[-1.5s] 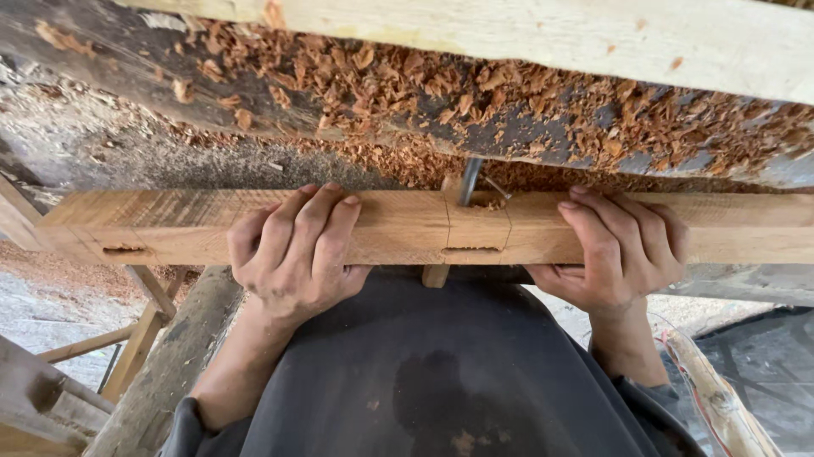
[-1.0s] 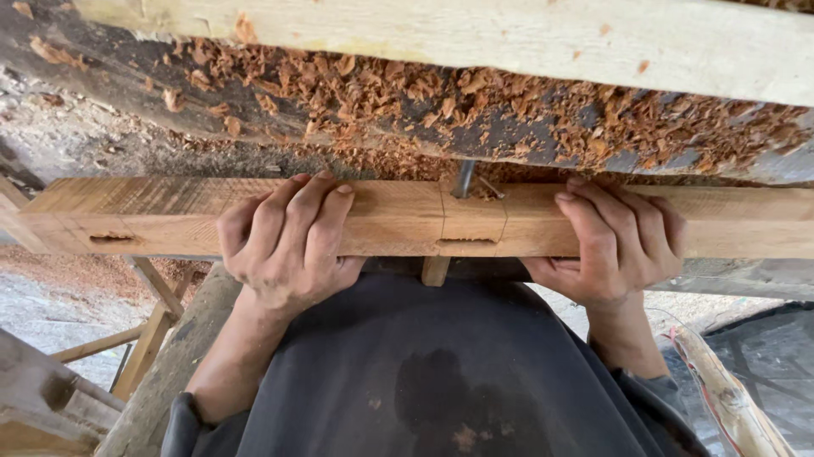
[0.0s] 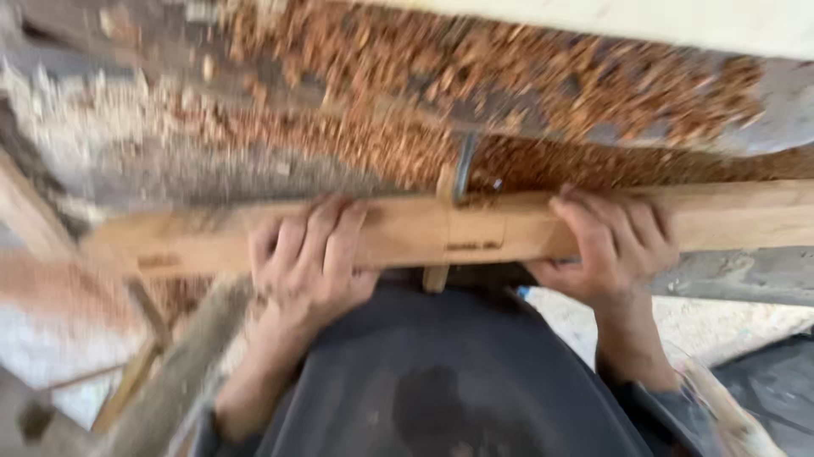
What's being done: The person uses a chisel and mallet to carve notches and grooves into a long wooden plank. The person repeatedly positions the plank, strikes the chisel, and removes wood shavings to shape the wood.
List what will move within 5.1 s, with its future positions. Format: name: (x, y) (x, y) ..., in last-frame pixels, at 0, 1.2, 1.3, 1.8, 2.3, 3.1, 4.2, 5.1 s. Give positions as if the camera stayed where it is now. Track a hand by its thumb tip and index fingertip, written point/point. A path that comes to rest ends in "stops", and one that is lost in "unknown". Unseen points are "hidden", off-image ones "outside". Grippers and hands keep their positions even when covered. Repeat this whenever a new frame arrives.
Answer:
reddish wooden plank with mortise slots: (509, 228) (517, 219) (516, 219) (519, 211) (521, 216) (509, 216) (497, 206) (479, 224)
left hand: (365, 229)/(353, 202) (359, 215)/(358, 191) (365, 212)/(358, 187) (356, 188)/(354, 167) (364, 209)/(357, 176) (348, 196)/(345, 159) (342, 194)/(322, 159) (311, 208)/(309, 173)
right hand: (519, 237)/(564, 197) (524, 239)/(564, 204) (522, 239)/(565, 204) (522, 233)/(572, 190) (512, 224)/(563, 192) (510, 230)/(564, 190) (495, 222)/(551, 185) (477, 236)/(523, 203)

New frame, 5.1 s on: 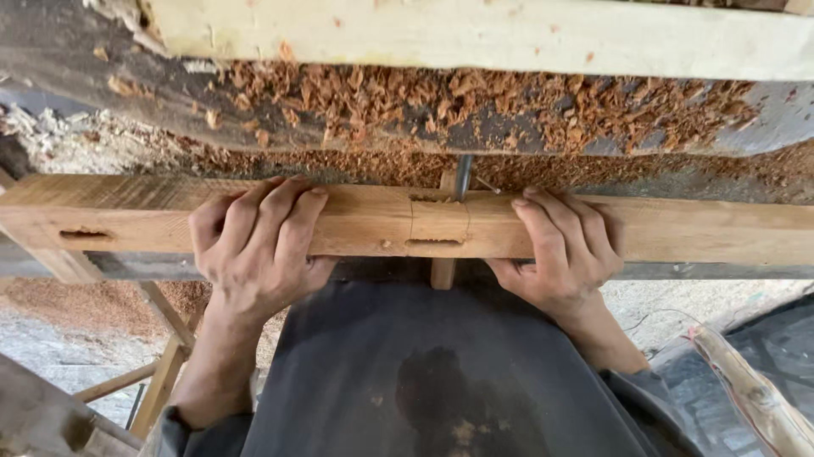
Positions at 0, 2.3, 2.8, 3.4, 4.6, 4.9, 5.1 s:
reddish wooden plank with mortise slots: (483, 225) (433, 270) (704, 285) (732, 239) (741, 256) (758, 262) (766, 261)
left hand: (319, 220)/(315, 187) (331, 298)/(295, 282) (352, 271)/(374, 253) (370, 245)/(404, 222) (369, 209)/(406, 192) (366, 194)/(403, 179) (364, 179)/(398, 165)
right hand: (482, 234)/(526, 200) (467, 243)/(515, 187) (514, 274)/(570, 221) (531, 267)/(596, 218) (531, 252)/(596, 204) (532, 247)/(598, 195) (533, 235)/(600, 180)

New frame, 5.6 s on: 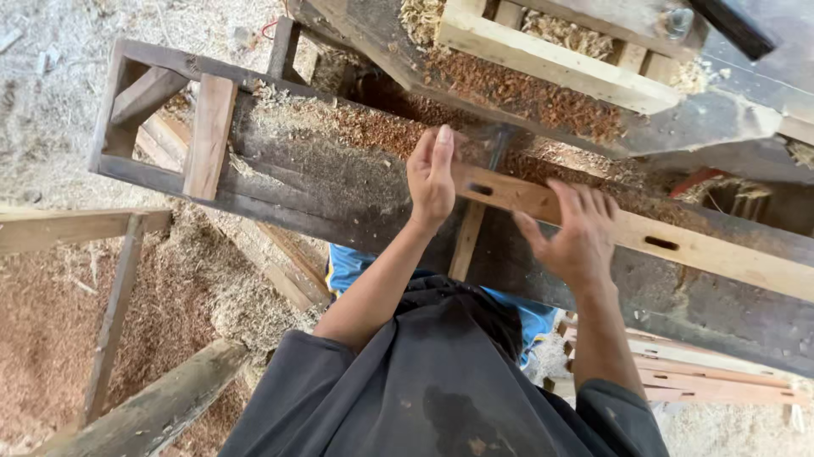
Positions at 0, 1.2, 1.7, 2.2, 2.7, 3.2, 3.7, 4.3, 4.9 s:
reddish wooden plank with mortise slots: (674, 244) (625, 199) (623, 196) (628, 197) (644, 225) (634, 206) (636, 203) (634, 198) (640, 204)
left hand: (444, 127)/(460, 141) (435, 186)/(457, 195) (440, 184)/(460, 190) (442, 179)/(461, 184) (434, 192)/(457, 195) (448, 191)/(464, 196) (448, 187)/(465, 194) (442, 171)/(461, 176) (446, 185)/(464, 190)
right hand: (515, 215)/(554, 183) (510, 254)/(540, 235) (511, 255)/(546, 237) (506, 251)/(546, 232) (509, 252)/(540, 234) (509, 257)/(546, 239) (511, 254)/(547, 235) (506, 240)/(545, 222) (515, 250)/(548, 227)

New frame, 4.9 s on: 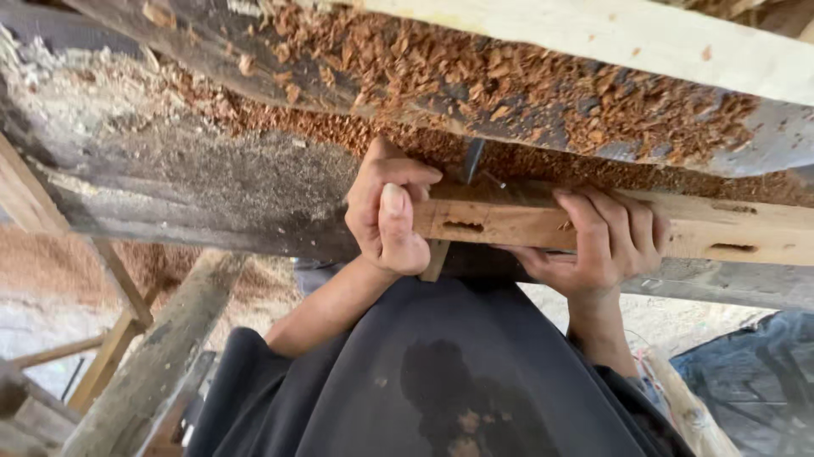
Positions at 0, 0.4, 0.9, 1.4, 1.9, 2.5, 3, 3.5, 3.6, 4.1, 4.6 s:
reddish wooden plank with mortise slots: (731, 232) (733, 216) (724, 243) (721, 230) (724, 231) (730, 232) (744, 272) (736, 269) (716, 271) (756, 274) (727, 293)
left hand: (393, 190)/(428, 173) (393, 187)/(430, 172) (404, 211)/(435, 198) (408, 206)/(442, 196) (408, 200)/(442, 190) (405, 190)/(442, 177) (398, 154)/(436, 148) (391, 152)/(426, 144) (396, 155)/(429, 151) (400, 145)/(441, 132) (379, 166)/(423, 159)
right hand: (509, 235)/(566, 194) (507, 233)/(568, 195) (519, 248)/(567, 208) (519, 252)/(570, 213) (519, 246)/(574, 210) (514, 234)/(575, 204) (512, 221)/(583, 177) (515, 238)/(567, 180) (503, 229)/(569, 187) (520, 221)/(582, 175) (496, 226)/(564, 193)

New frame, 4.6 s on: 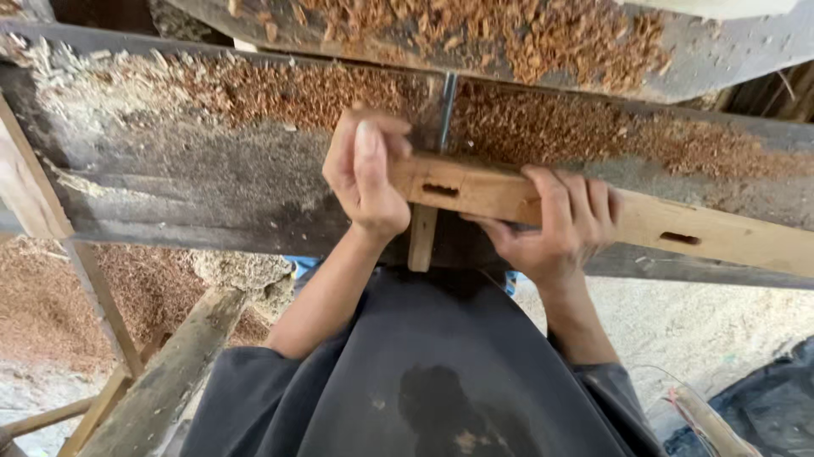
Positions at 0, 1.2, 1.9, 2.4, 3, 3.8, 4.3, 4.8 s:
reddish wooden plank with mortise slots: (687, 230) (660, 236) (649, 248) (649, 221) (626, 200) (678, 224) (705, 312) (716, 375)
left hand: (356, 144)/(396, 141) (374, 129)/(409, 122) (344, 111)/(379, 111) (338, 149)/(380, 147) (348, 169)/(383, 162) (386, 149)/(403, 137) (464, 316)/(494, 314) (536, 391)/(575, 367)
right hand: (473, 209)/(532, 174) (473, 207)/(532, 171) (449, 205)/(516, 170) (451, 212)/(511, 176) (453, 223)/(504, 189) (479, 218)/(530, 178) (658, 346)/(636, 320) (702, 367)/(693, 340)

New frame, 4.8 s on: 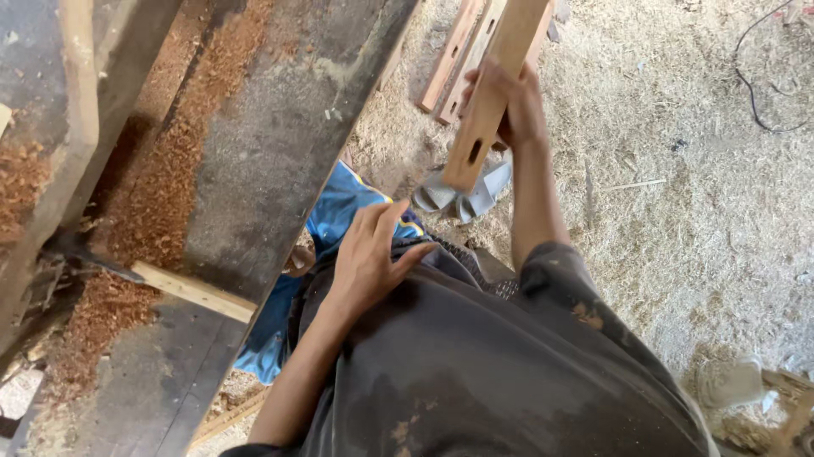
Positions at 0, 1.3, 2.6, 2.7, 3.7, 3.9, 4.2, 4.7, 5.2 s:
yellowish uncut wooden plank: hidden (300, 404) outside outside outside outside (90, 444) (117, 389) (243, 374)
left hand: (430, 248)/(402, 201) (323, 380)/(348, 382) (308, 434)/(333, 394) (299, 456)/(325, 417) outside outside outside (143, 456)/(152, 413) outside/(192, 428)
right hand: (482, 54)/(484, 46) (368, 213)/(382, 202) outside outside outside/(249, 436) (169, 430)/(227, 431) (171, 392)/(232, 411) unknown

